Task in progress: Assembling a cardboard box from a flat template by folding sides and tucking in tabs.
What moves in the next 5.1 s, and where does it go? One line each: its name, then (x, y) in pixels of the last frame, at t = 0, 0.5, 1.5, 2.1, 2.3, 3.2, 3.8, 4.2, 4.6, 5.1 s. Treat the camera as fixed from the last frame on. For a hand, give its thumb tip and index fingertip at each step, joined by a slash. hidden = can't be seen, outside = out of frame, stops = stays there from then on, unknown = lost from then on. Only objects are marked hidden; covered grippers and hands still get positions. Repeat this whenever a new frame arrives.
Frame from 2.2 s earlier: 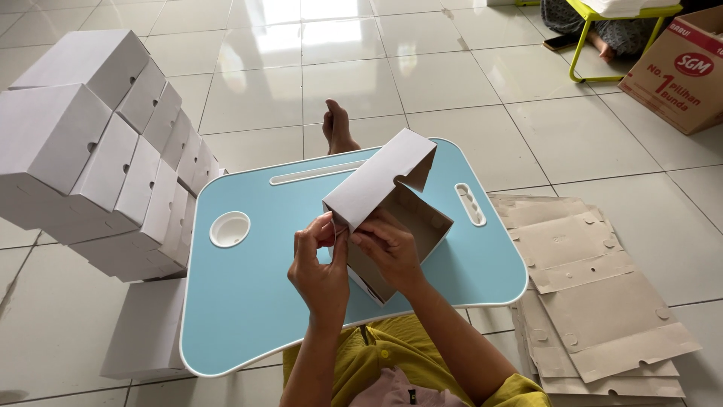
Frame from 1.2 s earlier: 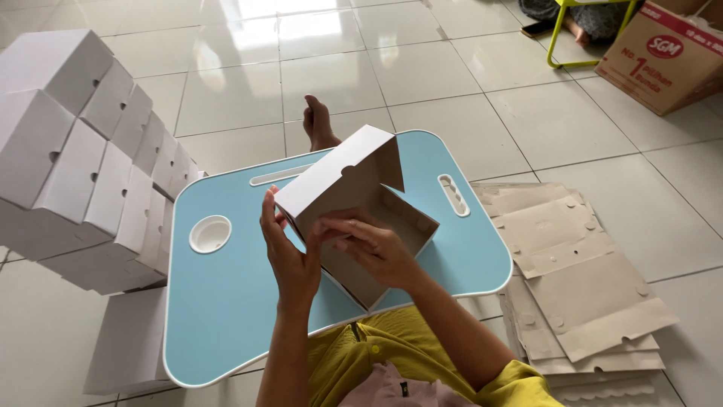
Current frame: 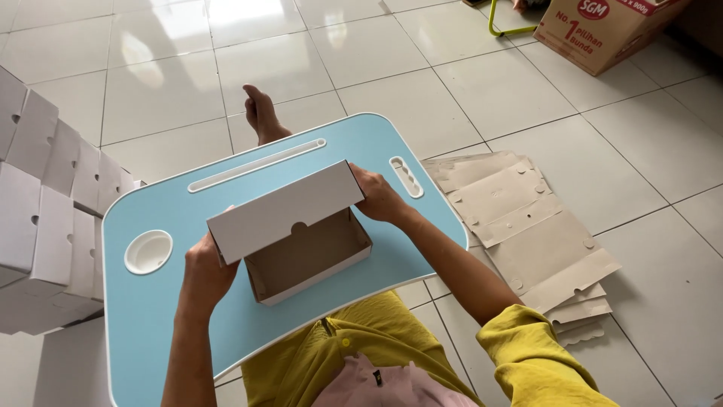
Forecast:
white cardboard box: (296, 232) (296, 240) (304, 238) (299, 235) (299, 238) (186, 311) (34, 406) (65, 383) (80, 348) (80, 348)
left hand: (243, 242)/(233, 222) (217, 248)/(234, 214) (318, 260)/(291, 218) (318, 269)/(296, 232) (295, 263)/(263, 235) (136, 386)/(91, 380) outside outside (39, 399)/outside (263, 245)/(246, 222)
right hand: (341, 187)/(336, 180) (348, 196)/(326, 177) (296, 232)/(291, 203) (302, 242)/(297, 217) (315, 235)/(311, 207) (206, 268)/(199, 267) (111, 327)/(92, 323) (110, 333)/(96, 331) (161, 312)/(138, 306) (331, 204)/(324, 186)

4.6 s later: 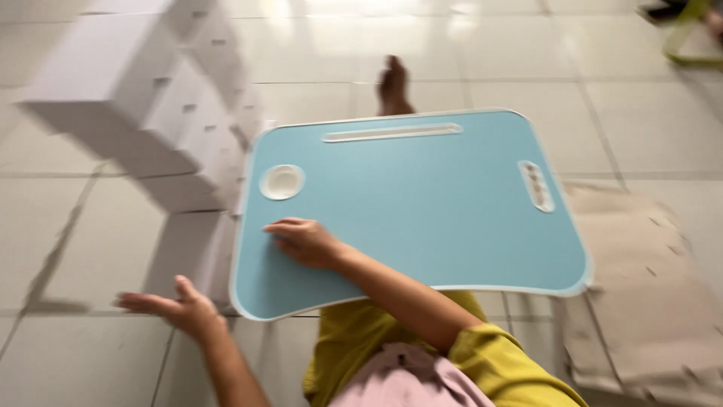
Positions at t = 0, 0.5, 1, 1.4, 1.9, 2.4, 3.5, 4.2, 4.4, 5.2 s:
flat cardboard box template: (644, 288) (644, 288) (644, 288) (644, 288) (644, 288) (644, 288) (644, 288) outside (704, 246) outside
left hand: (176, 277)/(124, 296) (368, 210)/(356, 185) (442, 174)/(431, 149) (433, 170)/(421, 147) stops
right hand: (280, 241)/(265, 229) (439, 191)/(436, 172) (569, 259)/(597, 248) (551, 258)/(578, 249) (555, 268)/(556, 247) (563, 258)/(562, 247) (568, 265)/(566, 248) (576, 259)/(571, 251) (583, 263)/(577, 267) (682, 165)/(665, 155)

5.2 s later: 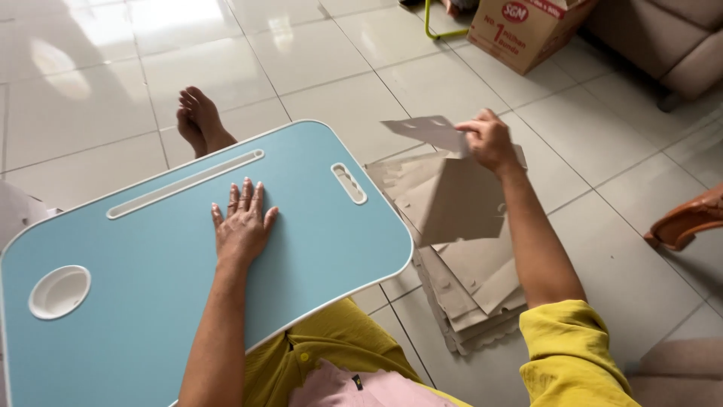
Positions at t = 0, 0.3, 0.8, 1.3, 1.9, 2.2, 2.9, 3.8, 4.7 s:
flat cardboard box template: (458, 187) (338, 139) (329, 213) (261, 229) (249, 248) (234, 268) (240, 268) (246, 263) (248, 267)
left hand: (277, 209)/(260, 187) (202, 198)/(198, 184) (213, 272)/(220, 240) (320, 367)/(313, 330) (259, 401)/(246, 344) (234, 405)/(229, 385) (301, 370)/(281, 331) (261, 386)/(226, 350) (226, 392)/(225, 357)
right hand: (470, 135)/(457, 131) (297, 166)/(288, 171) (326, 280)/(304, 244) (314, 279)/(307, 273) (338, 329)/(323, 315) (349, 325)/(339, 317) (328, 281)/(319, 264) (325, 337)/(330, 282) (356, 310)/(337, 286)

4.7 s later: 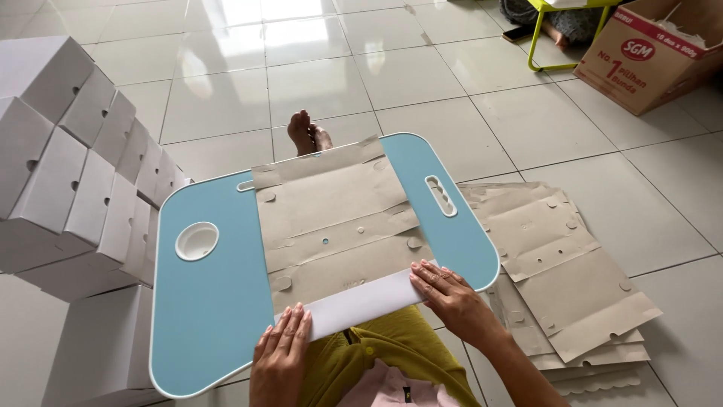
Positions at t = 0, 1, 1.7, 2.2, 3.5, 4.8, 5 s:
flat cardboard box template: (341, 240) (336, 233) (336, 229) (336, 232) (336, 233) (343, 220) (344, 219)
left hand: (302, 346)/(307, 314) (355, 247)/(353, 217) (365, 251)/(360, 221) (358, 245)/(358, 222) (287, 218)/(275, 197) (304, 218)/(293, 197) (305, 218)/(294, 197)
right hand: (425, 302)/(412, 275) (385, 209)/(396, 189) (329, 174)/(332, 166) (328, 172)/(339, 172) (361, 193)/(366, 173) (338, 203)/(340, 181) (314, 208)/(319, 186)

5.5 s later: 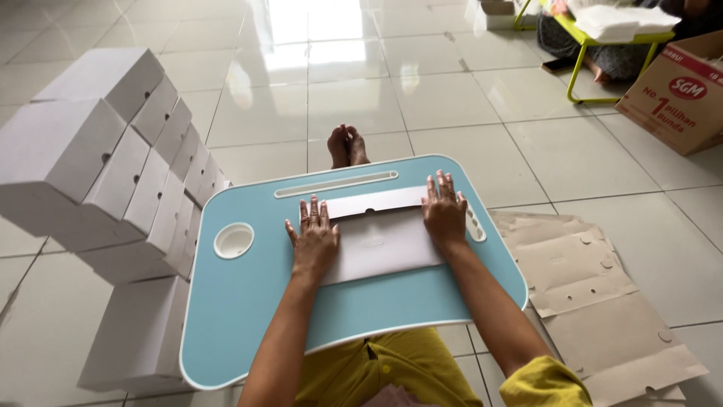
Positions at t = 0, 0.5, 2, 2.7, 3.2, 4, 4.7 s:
flat cardboard box template: (378, 234) (375, 236) (371, 261) (364, 254) stops
left hand: (337, 229)/(323, 204) (378, 243)/(364, 217) (363, 349)/(354, 327) (321, 343)/(300, 323) (307, 351)/(301, 322) (307, 350)/(290, 311) (360, 359)/(367, 343)
right hand: (424, 197)/(430, 176) (393, 219)/(400, 212) (384, 346)/(396, 339) (439, 306)/(449, 280) (450, 310)/(464, 270) (456, 319)/(458, 276) (429, 337)/(420, 331)

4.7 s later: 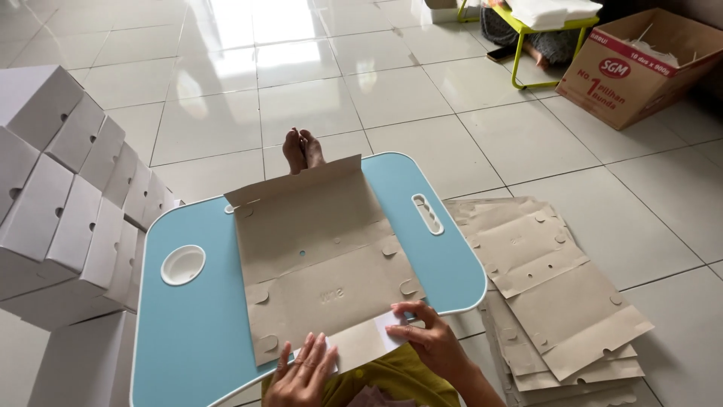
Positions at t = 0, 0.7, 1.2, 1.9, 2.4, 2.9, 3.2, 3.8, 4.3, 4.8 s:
flat cardboard box template: (322, 258) (320, 254) (318, 255) (318, 250) (315, 255) (315, 251) (317, 252) (319, 254) (317, 254) (315, 244)
left hand: (329, 368)/(334, 351) (345, 370)/(382, 329) (353, 370)/(382, 328) (386, 368)/(381, 329) (271, 333)/(245, 310) (276, 308)/(275, 283) (304, 305)/(298, 287) (303, 307)/(280, 289) (312, 311)/(272, 262) (325, 304)/(289, 248)
right hand: (394, 338)/(385, 333) (428, 301)/(412, 283) (414, 266)/(402, 247) (366, 287)/(362, 263) (362, 288)/(359, 264) (362, 289)/(359, 265) (362, 289)/(358, 265) (362, 284)/(381, 224) (364, 292)/(362, 223) (348, 285)/(349, 241)

